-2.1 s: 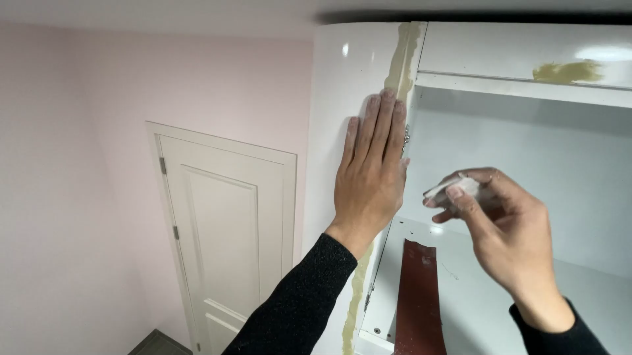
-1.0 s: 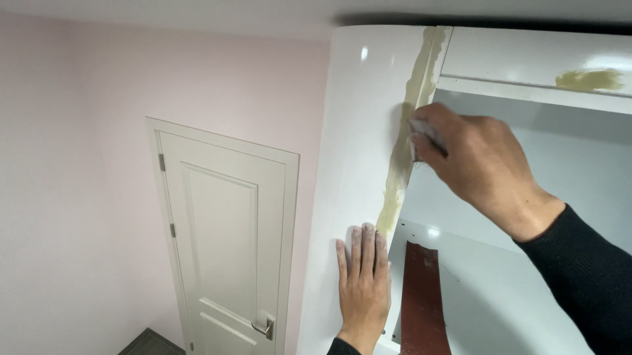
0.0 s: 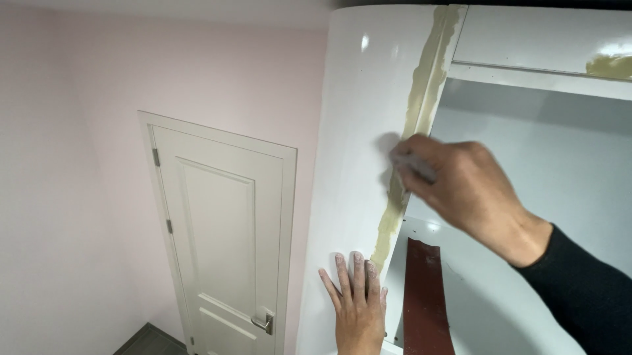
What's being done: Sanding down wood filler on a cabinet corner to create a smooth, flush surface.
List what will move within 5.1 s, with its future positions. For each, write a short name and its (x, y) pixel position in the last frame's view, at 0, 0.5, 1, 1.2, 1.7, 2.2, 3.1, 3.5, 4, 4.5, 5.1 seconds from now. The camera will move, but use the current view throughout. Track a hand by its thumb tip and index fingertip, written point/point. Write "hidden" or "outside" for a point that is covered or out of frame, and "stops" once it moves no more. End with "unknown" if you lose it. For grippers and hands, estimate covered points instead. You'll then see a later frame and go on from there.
small folded gray sandpaper: (413, 167) (426, 142) (419, 147) (427, 140) (417, 158) (406, 173) (407, 161) (405, 160) (419, 148) (434, 139) (415, 162)
left hand: (388, 287)/(371, 260) (388, 288)/(372, 262) (385, 288)/(370, 261) (384, 291)/(370, 260) (376, 308)/(341, 258) stops
right hand: (400, 169)/(396, 166) (409, 147)/(412, 128) (410, 148)/(404, 138) (411, 146)/(413, 126) (405, 159)/(395, 152) (401, 181)/(394, 169) (396, 167)/(404, 154) (397, 169)/(393, 153) (404, 151)/(396, 142) (415, 140)/(421, 123) (402, 171)/(394, 160)

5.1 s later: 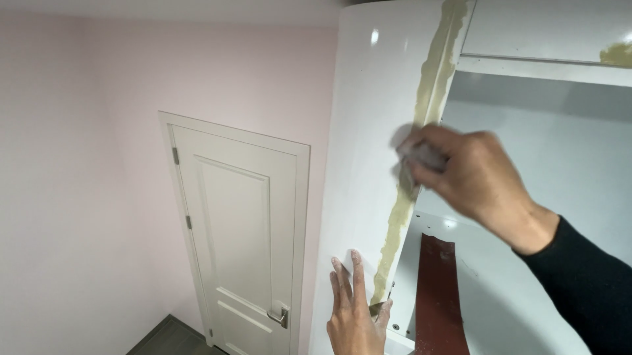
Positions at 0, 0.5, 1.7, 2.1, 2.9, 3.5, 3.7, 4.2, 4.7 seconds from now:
small folded gray sandpaper: (422, 157) (433, 150) (414, 149) (412, 147) (448, 109) (417, 139) (408, 147) (438, 118) (442, 131)
right hand: (409, 166)/(401, 155) (417, 155)/(414, 137) (404, 156)/(403, 142) (407, 154)/(398, 137) (432, 115)/(437, 101) (411, 140)/(403, 133) (403, 150)/(397, 144) (425, 121)/(430, 113) (425, 131)/(430, 123)

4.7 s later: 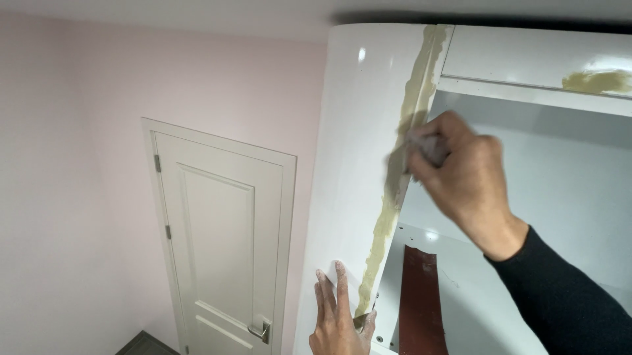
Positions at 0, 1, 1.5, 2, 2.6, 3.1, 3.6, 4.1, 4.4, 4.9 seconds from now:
small folded gray sandpaper: (428, 148) (410, 150) (434, 130) (409, 154) (426, 141) (420, 139) (400, 164) (394, 175) (426, 145) (435, 144)
right hand: (412, 147)/(417, 140) (395, 150)/(401, 152) (420, 129)/(431, 119) (400, 153)/(406, 155) (415, 135)/(422, 133) (413, 133)/(421, 136) (395, 167)/(394, 169) (387, 182)/(389, 174) (413, 144)/(417, 142) (422, 144)/(424, 144)

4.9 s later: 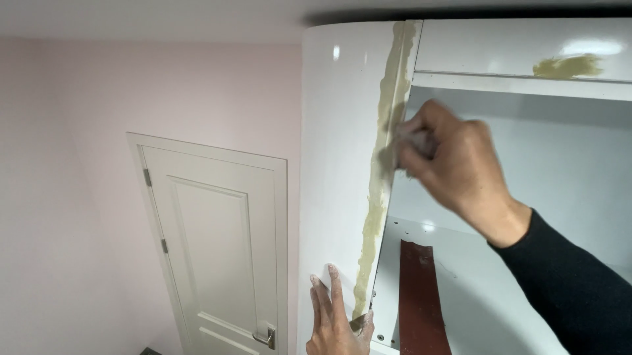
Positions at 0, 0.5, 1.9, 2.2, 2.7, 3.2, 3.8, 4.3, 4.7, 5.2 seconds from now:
small folded gray sandpaper: (415, 142) (393, 172) (388, 183) (388, 173) (398, 160) (398, 156) (384, 186) (390, 149) (390, 170) (403, 298)
left hand: (369, 315)/(331, 270) (372, 317)/(333, 269) (372, 317)/(334, 270) (373, 316)/(334, 269) (371, 315)/(333, 269) (372, 316)/(332, 270) (373, 315)/(333, 270) (373, 317)/(333, 271) (372, 316)/(332, 270) (395, 334)/(368, 295)
right hand: (402, 143)/(404, 143) (391, 162)/(385, 161) (386, 190)/(382, 190) (380, 180)/(372, 178) (388, 162)/(387, 163) (390, 159)/(400, 160) (382, 184)/(382, 188) (385, 150)/(394, 155) (389, 172)/(394, 181) (399, 304)/(405, 279)

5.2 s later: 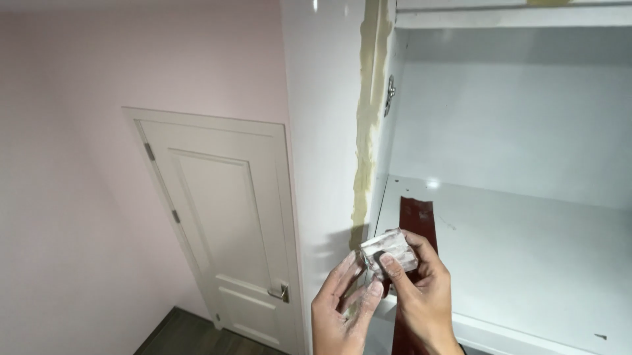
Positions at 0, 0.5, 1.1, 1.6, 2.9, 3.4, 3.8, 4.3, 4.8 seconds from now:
small folded gray sandpaper: (389, 252) (381, 290) (381, 275) (394, 270) (359, 140) (353, 139) (356, 178) (348, 147) (351, 127)
left hand: (379, 285)/(356, 251) (384, 290)/(374, 283) (399, 273)/(383, 248) (404, 267)/(395, 246) (378, 121)/(368, 122) (370, 126)/(362, 144) (371, 160)/(368, 164) (365, 126)/(362, 144) (371, 109)/(368, 122)
right hand: (385, 258)/(392, 235) (379, 294)/(388, 294) (405, 287)/(406, 269) (412, 269)/(408, 264) (430, 241)/(426, 246) (427, 240)/(424, 251) stops

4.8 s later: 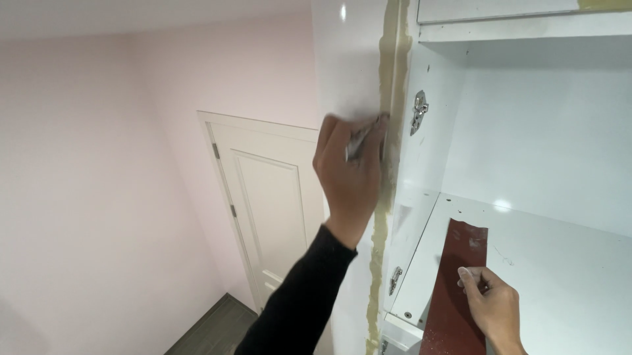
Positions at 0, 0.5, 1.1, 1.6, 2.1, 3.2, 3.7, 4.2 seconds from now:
small folded gray sandpaper: (359, 139) (359, 200) (361, 124) (355, 132) (357, 190) (359, 113) (349, 110) (359, 176)
left hand: (381, 122)/(378, 135) (377, 183)/(375, 196) (383, 105)/(374, 127) (377, 113)/(370, 130) (371, 169)/(365, 193) (380, 96)/(370, 119) (375, 89)/(371, 100) (378, 154)/(363, 188)

